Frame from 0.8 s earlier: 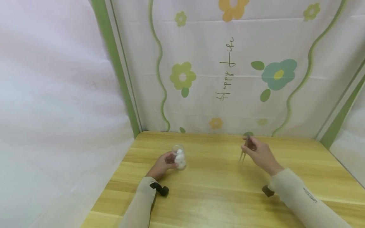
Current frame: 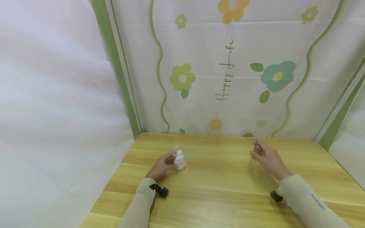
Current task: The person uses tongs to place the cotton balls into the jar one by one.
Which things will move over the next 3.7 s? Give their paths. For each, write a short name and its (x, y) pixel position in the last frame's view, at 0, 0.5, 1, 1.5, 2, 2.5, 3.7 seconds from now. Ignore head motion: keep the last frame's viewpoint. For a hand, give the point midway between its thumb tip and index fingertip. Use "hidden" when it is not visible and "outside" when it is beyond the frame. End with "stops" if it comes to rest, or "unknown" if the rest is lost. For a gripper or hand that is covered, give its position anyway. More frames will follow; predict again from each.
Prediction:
metal tweezers: (254, 151) (257, 153) (257, 158) (259, 164) (259, 165) (257, 160) (258, 160)
right hand: (254, 149) (256, 153) (257, 158) (258, 160) (258, 160) (259, 162) (262, 162)

